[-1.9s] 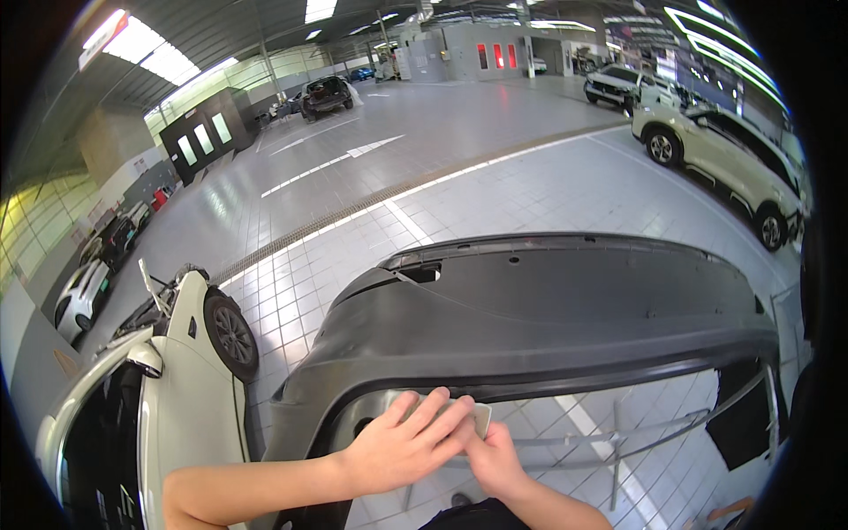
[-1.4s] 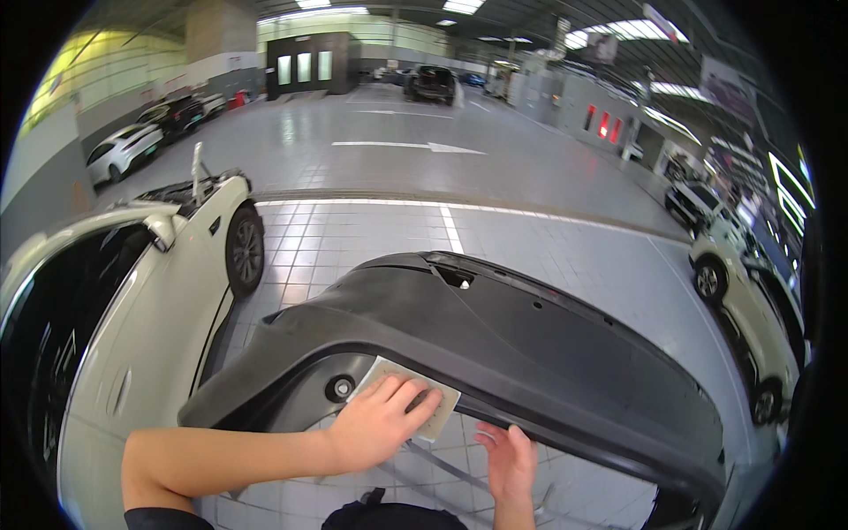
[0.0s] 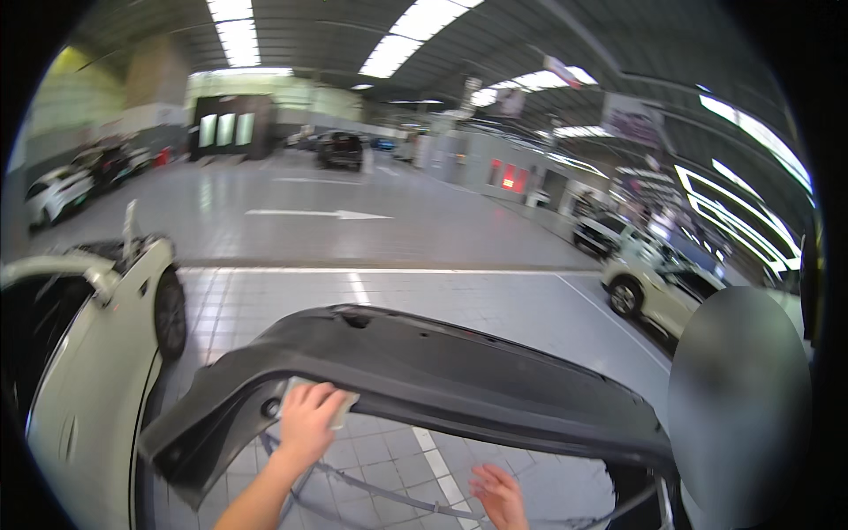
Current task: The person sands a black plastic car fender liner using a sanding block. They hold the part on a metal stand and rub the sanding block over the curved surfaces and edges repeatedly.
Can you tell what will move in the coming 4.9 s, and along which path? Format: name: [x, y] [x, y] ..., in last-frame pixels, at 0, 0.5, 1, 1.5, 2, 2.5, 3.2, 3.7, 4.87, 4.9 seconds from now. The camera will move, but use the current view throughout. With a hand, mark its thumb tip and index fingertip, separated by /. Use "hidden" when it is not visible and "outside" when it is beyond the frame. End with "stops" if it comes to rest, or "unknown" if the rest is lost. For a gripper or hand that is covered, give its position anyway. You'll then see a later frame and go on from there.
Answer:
grey-green sanding pad: [319, 403] [429, 420] [557, 448] [625, 453] [607, 462] [647, 474] [656, 472] [664, 488] [669, 529] [672, 528]
left hand: [335, 423]/[346, 400] [447, 430]/[451, 417] [595, 448]/[592, 448] [626, 466]/[635, 452] [601, 475]/[620, 454] [647, 483]/[657, 469] [651, 482]/[663, 472] [658, 495]/[667, 497] outside outside
right hand: [487, 486]/[484, 470] outside/[492, 523] outside/[519, 526] outside outside outside outside outside outside outside

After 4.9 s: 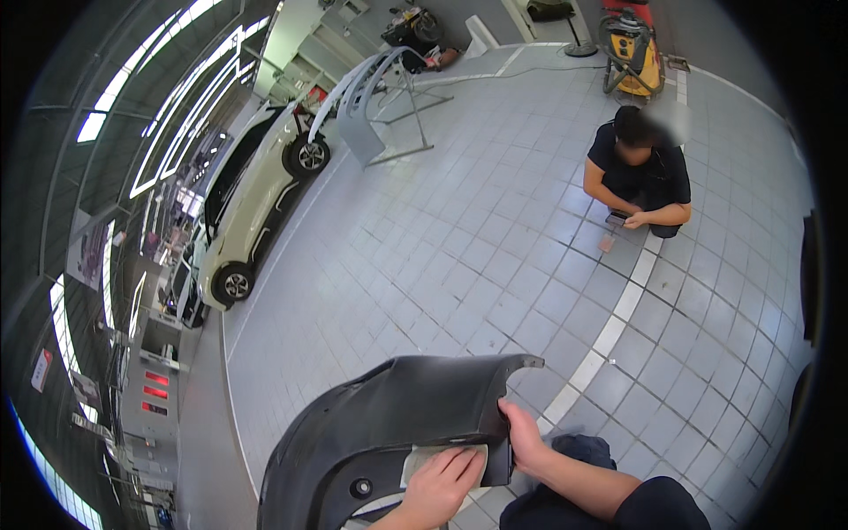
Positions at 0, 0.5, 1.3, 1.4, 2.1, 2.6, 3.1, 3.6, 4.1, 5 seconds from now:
grey-green sanding pad: [444, 468] [450, 461] [476, 460] [475, 461] [455, 463] [468, 461] [381, 467] [376, 481] [438, 468] [432, 472]
left hand: [469, 479]/[485, 454] [465, 470]/[472, 445] [494, 471]/[504, 442] [494, 474]/[503, 441] [472, 475]/[481, 445] [489, 475]/[500, 446] [397, 473]/[406, 451] [388, 504]/[382, 472] [474, 527]/[468, 466] [453, 524]/[447, 469]

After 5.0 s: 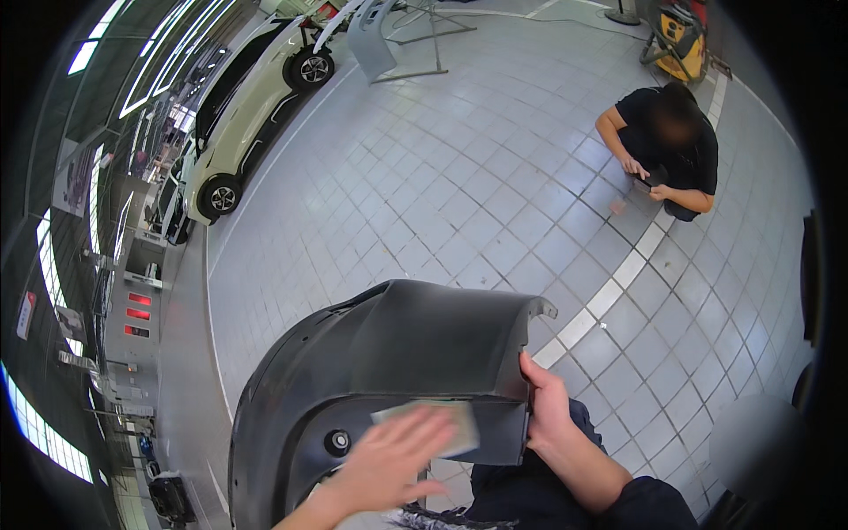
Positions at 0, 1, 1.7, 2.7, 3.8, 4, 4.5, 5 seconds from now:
grey-green sanding pad: [427, 429] [482, 441] [446, 428] [448, 425] [479, 429] [473, 429] [477, 447] [298, 474]
left hand: [446, 493]/[445, 429] [481, 472]/[519, 437] [480, 446]/[494, 412] [474, 438]/[493, 405] [505, 479]/[518, 424] [492, 489]/[496, 428] [507, 523]/[502, 437] [378, 505]/[325, 448]
right hand: [525, 352]/[496, 354] [521, 353]/[494, 357] [517, 353]/[491, 359] [515, 355]/[488, 360] [518, 352]/[490, 355] [521, 353]/[493, 355] [532, 340]/[489, 342] [531, 331]/[489, 333]

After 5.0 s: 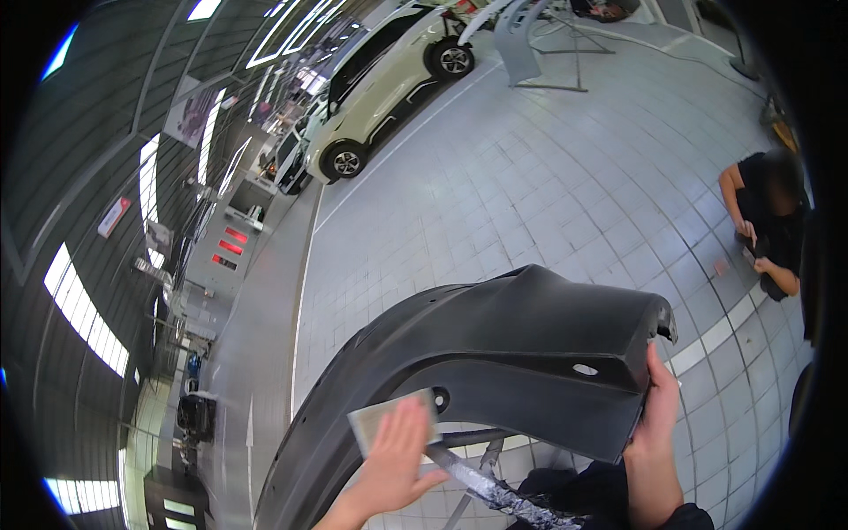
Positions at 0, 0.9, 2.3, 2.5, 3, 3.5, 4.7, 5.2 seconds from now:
grey-green sanding pad: [395, 424] [384, 427] [417, 425] [438, 417] [582, 468] [568, 372] [574, 365] [611, 373]
left hand: [459, 475]/[434, 406] [424, 459]/[407, 407] [402, 433]/[424, 420] [394, 423]/[425, 419] [541, 494]/[580, 479] [571, 374]/[578, 347] [591, 373]/[579, 362] [620, 381]/[628, 359]
right hand: [653, 340]/[620, 332] [654, 337]/[624, 332] [625, 354]/[603, 353] [647, 366]/[640, 361] [590, 463]/[593, 442] [660, 382]/[652, 376] [622, 343]/[607, 340] [621, 345]/[606, 339]

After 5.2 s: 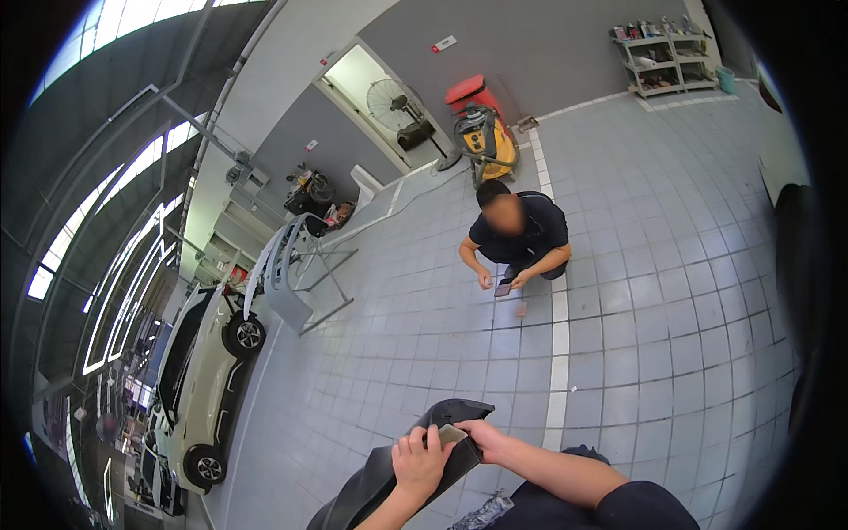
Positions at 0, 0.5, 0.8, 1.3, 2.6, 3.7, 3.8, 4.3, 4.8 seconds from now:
grey-green sanding pad: [441, 439] [435, 422] [413, 442] [401, 453] [424, 442] [403, 474] [415, 457] [405, 456] [406, 469]
left hand: [457, 437]/[436, 423] [454, 423]/[418, 416] [436, 444]/[395, 432] [422, 456]/[383, 442] [444, 445]/[405, 429] [420, 478]/[388, 463] [429, 466]/[394, 451] [421, 466]/[381, 454] [421, 475]/[389, 463]

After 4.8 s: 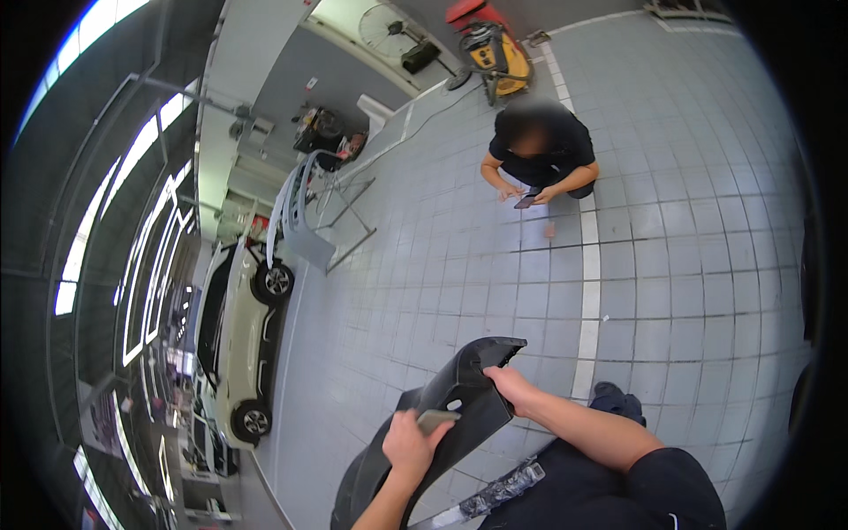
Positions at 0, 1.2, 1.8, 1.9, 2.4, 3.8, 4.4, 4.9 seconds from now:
grey-green sanding pad: [433, 421] [442, 415] [362, 514] outside [376, 494] [379, 516] hidden hidden
left hand: [449, 427]/[415, 416] [459, 420]/[422, 396] [381, 514]/[353, 517] outside [395, 493]/[365, 470] [390, 506]/[362, 499] unknown
right hand: [484, 372]/[476, 387] [492, 374]/[481, 395] [494, 378]/[484, 396] [495, 377]/[484, 394] [504, 377]/[493, 395] [506, 355]/[494, 365] [500, 505]/[501, 514] outside

